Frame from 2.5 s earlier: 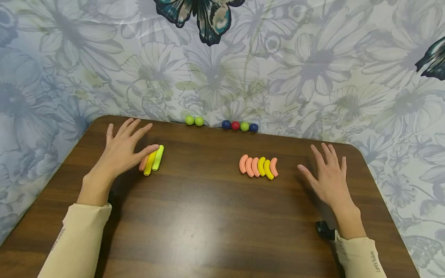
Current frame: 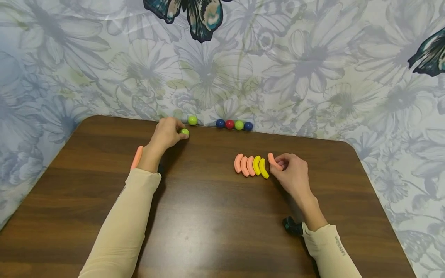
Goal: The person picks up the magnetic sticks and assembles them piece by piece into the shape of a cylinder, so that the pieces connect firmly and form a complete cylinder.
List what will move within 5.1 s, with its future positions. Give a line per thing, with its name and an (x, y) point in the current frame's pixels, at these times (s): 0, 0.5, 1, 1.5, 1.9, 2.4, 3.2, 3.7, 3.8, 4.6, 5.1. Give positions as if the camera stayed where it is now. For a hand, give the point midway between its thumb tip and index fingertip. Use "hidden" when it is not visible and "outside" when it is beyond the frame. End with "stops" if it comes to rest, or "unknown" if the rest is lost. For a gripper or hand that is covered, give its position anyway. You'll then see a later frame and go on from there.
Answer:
green magnetic ball: (184, 133) (188, 135) (192, 138) (197, 154) (199, 155) (195, 153) (184, 150) stops
pink curved magnetic stick: (273, 162) (236, 164) (203, 163) (202, 168) (200, 168) (195, 170) (183, 167) stops
blue magnetic ball: (248, 126) (248, 126) (248, 126) (248, 126) (248, 126) (248, 126) (248, 126) (248, 127) (248, 127) (243, 132) (228, 145)
left hand: (181, 131) (185, 134) (188, 138) (195, 153) (195, 154) (190, 157) (180, 153) stops
right hand: (268, 164) (232, 166) (198, 166) (198, 171) (196, 172) (191, 172) (240, 123) (240, 127) (241, 127) (234, 132) (221, 146)

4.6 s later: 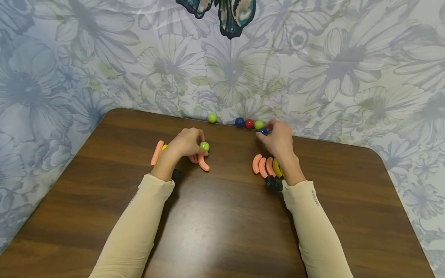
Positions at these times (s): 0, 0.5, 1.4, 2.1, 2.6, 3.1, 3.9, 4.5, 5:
blue magnetic ball: (264, 132) (249, 145) (216, 167) (211, 171) stops
yellow curved magnetic stick: (283, 170) (283, 170) (283, 170) (283, 170) (284, 171) (285, 172) (305, 168) (295, 154) (261, 144)
right hand: (255, 131) (241, 145) (208, 170) (205, 172) (249, 160) (281, 167) (299, 169) (290, 155) (256, 145)

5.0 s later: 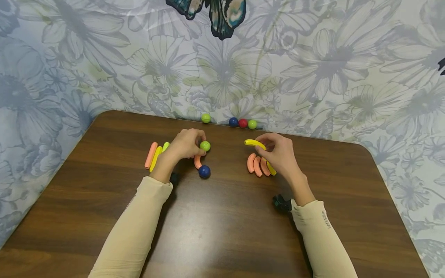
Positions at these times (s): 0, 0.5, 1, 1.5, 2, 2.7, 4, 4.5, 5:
yellow curved magnetic stick: (255, 143) (232, 143) (223, 144) stops
yellow curved magnetic stick: (271, 168) (271, 168) (271, 168) (271, 168) (271, 168) hidden (278, 162) (245, 160) (226, 173)
right hand: (250, 145) (227, 143) (219, 145) (218, 147) (220, 145) (254, 147) (269, 161) (235, 161) (216, 174)

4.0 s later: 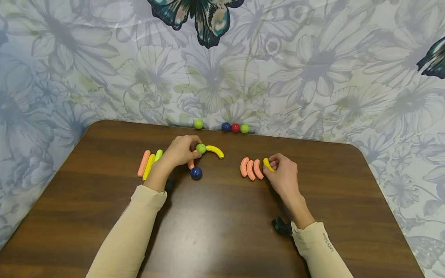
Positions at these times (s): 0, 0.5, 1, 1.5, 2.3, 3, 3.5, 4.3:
yellow curved magnetic stick: (268, 164) (236, 164) (218, 178) (212, 179) stops
green magnetic ball: (245, 129) (245, 129) (245, 129) (245, 129) (245, 129) (245, 129) (244, 128) (244, 140)
right hand: (262, 164) (227, 165) (209, 179) (203, 181) (198, 180) (230, 128) (234, 130) (236, 140)

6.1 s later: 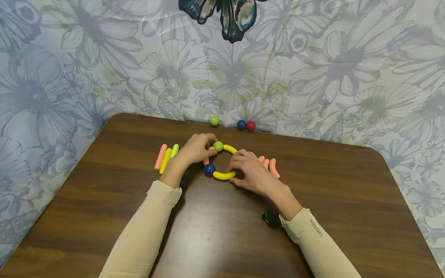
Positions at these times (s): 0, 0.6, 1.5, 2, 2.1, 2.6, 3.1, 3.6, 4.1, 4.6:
green magnetic ball: (218, 146) (218, 146) (227, 145) (236, 154) (237, 156) (241, 157) (245, 157) (243, 158) stops
pink curved magnetic stick: (206, 161) (206, 161) (216, 148) (223, 151) (225, 151) (229, 150) (236, 146) stops
blue magnetic ball: (210, 170) (211, 170) (211, 163) (210, 163) (212, 164) (215, 157) (221, 148) (220, 145) stops
yellow curved magnetic stick: (232, 149) (231, 149) (236, 151) (240, 173) (241, 174) (241, 174) (239, 171) (233, 171) stops
yellow curved magnetic stick: (225, 176) (226, 172) (222, 172) (216, 178) (217, 178) (215, 173) (215, 161) (212, 156) stops
green magnetic ball: (239, 163) (239, 165) (238, 169) (232, 180) (233, 181) (229, 179) (225, 172) (218, 169) stops
pink straight magnetic stick: (161, 157) (161, 157) (161, 157) (161, 157) (161, 157) (161, 157) (161, 157) (161, 157) (159, 152) (190, 132)
left hand: (212, 147) (213, 148) (214, 148) (220, 153) (221, 154) (216, 145) (171, 137) (154, 152) (155, 146) (184, 129)
right hand: (223, 177) (224, 173) (222, 173) (231, 154) (230, 155) (234, 157) (239, 157) (236, 156) stops

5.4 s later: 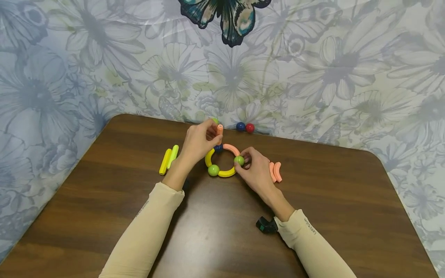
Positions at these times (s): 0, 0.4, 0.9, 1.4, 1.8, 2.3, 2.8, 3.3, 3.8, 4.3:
green magnetic ball: (239, 161) (239, 162) (239, 161) (237, 164) (237, 164) (237, 164) (238, 163) (236, 169) (236, 170) (223, 180)
pink curved magnetic stick: (232, 148) (232, 149) (233, 148) (234, 150) (233, 150) (234, 150) (234, 149) (234, 155) (234, 162) (233, 169)
blue magnetic ball: (218, 148) (218, 147) (220, 146) (220, 147) (221, 147) (220, 147) (221, 147) (223, 148) (222, 147) (227, 152)
yellow curved magnetic stick: (227, 173) (228, 173) (227, 172) (224, 173) (223, 173) (224, 173) (224, 173) (220, 175) (221, 175) (208, 176)
yellow curved magnetic stick: (208, 158) (208, 157) (208, 155) (208, 154) (208, 154) (208, 154) (211, 152) stops
green magnetic ball: (213, 171) (213, 170) (213, 168) (210, 167) (210, 168) (210, 167) (210, 167) (208, 166) (207, 166) (202, 160)
pink straight magnetic stick: (220, 134) (220, 134) (222, 134) (223, 134) (223, 135) (223, 134) (223, 134) (228, 146) stops
yellow straight magnetic stick: (165, 161) (165, 161) (165, 161) (164, 162) (156, 162) (195, 153) (210, 156) (206, 152) (204, 151) (197, 146)
left hand: (215, 134) (211, 134) (180, 136) (161, 154) (157, 156) (191, 148) (206, 155) (203, 153) (203, 155) (198, 151)
right hand: (232, 160) (232, 158) (230, 156) (230, 159) (230, 159) (230, 159) (230, 158) (229, 161) (216, 147) (218, 153)

